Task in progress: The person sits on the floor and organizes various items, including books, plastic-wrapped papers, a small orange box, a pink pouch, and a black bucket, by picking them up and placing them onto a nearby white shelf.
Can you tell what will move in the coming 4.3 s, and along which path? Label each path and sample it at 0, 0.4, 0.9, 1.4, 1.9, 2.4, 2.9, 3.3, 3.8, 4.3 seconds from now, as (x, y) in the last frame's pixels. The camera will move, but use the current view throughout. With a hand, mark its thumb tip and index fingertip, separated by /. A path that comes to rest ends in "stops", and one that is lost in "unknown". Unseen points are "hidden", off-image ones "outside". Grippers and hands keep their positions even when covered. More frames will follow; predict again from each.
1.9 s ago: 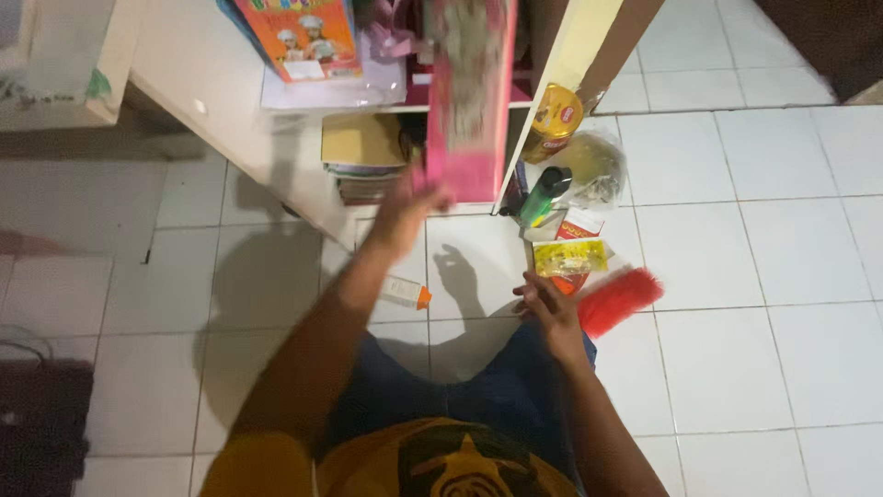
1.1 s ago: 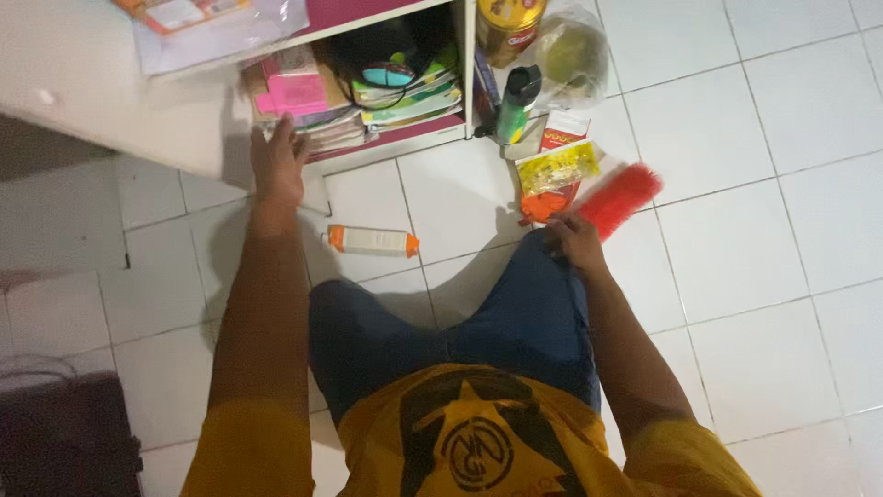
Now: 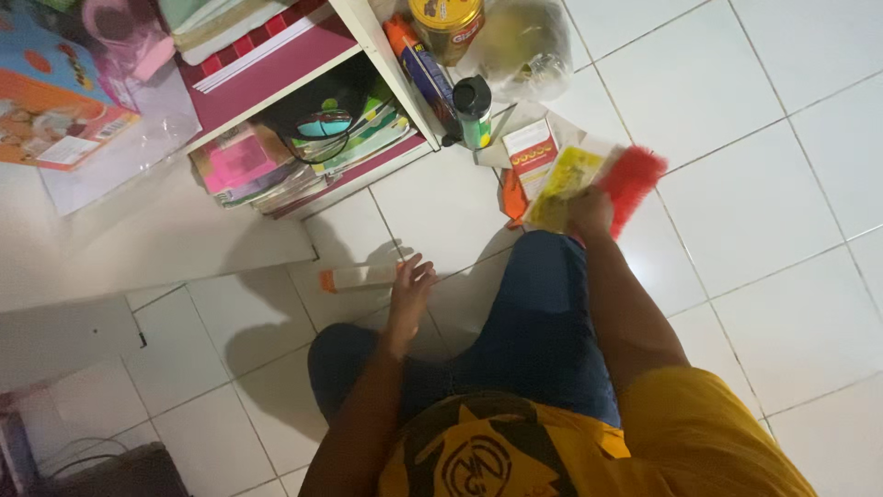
bundle of yellow, red and orange plastic packets: (563, 188) (563, 166) (535, 176) (547, 144) (545, 170) (522, 213) (377, 315) (333, 325) (161, 25) outside
left hand: (432, 272)/(420, 258) (429, 281)/(423, 266) (428, 280)/(424, 266) (429, 280)/(424, 267) (437, 276)/(433, 263) (447, 274)/(441, 257) (386, 318)/(387, 306) (336, 342)/(333, 325) (227, 347)/(186, 293) (81, 79)/outside
right hand: (574, 195)/(580, 195) (575, 178)/(585, 180) (538, 202)/(560, 194) (565, 158)/(578, 158) (539, 186)/(556, 187) (529, 224)/(527, 217) (395, 339)/(402, 300) (361, 347)/(364, 317) (196, 109)/(216, 96) outside

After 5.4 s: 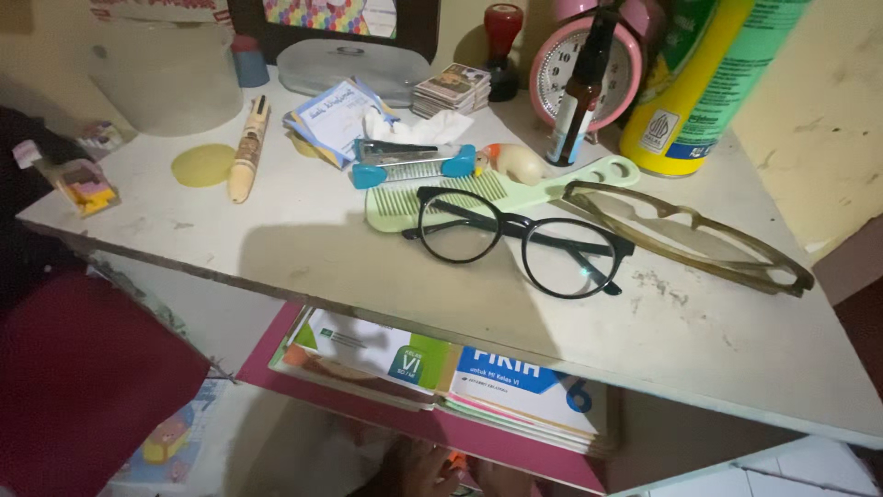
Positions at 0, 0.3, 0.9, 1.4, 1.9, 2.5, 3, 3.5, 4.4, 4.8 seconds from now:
bundle of yellow, red and orange plastic packets: (455, 464) (464, 487) (434, 458) stops
left hand: (456, 477)/(458, 430) outside/(463, 441) outside outside outside outside unknown
right hand: (491, 436)/(493, 432) (490, 461)/(496, 443) outside outside outside outside outside outside outside unknown

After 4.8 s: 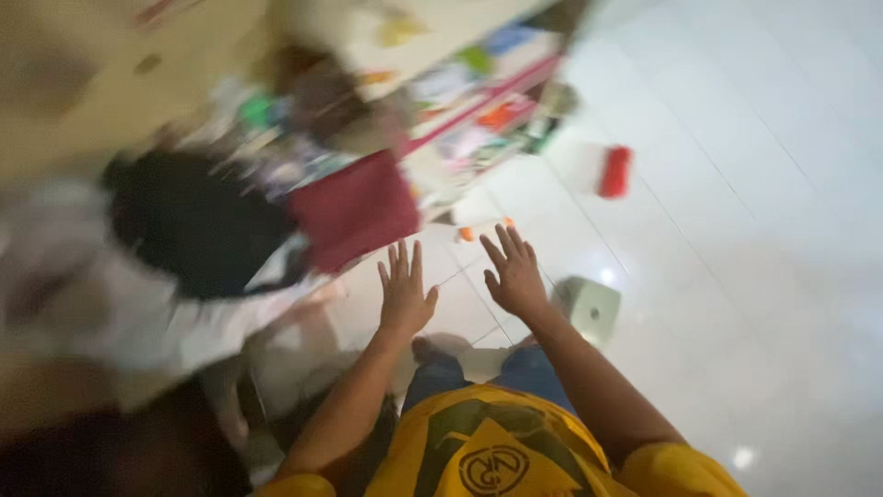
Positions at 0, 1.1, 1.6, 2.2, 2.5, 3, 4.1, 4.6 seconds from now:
left hand: (439, 289)/(416, 242) outside outside outside outside outside outside outside
right hand: (488, 273)/(485, 236) outside outside outside outside outside outside outside

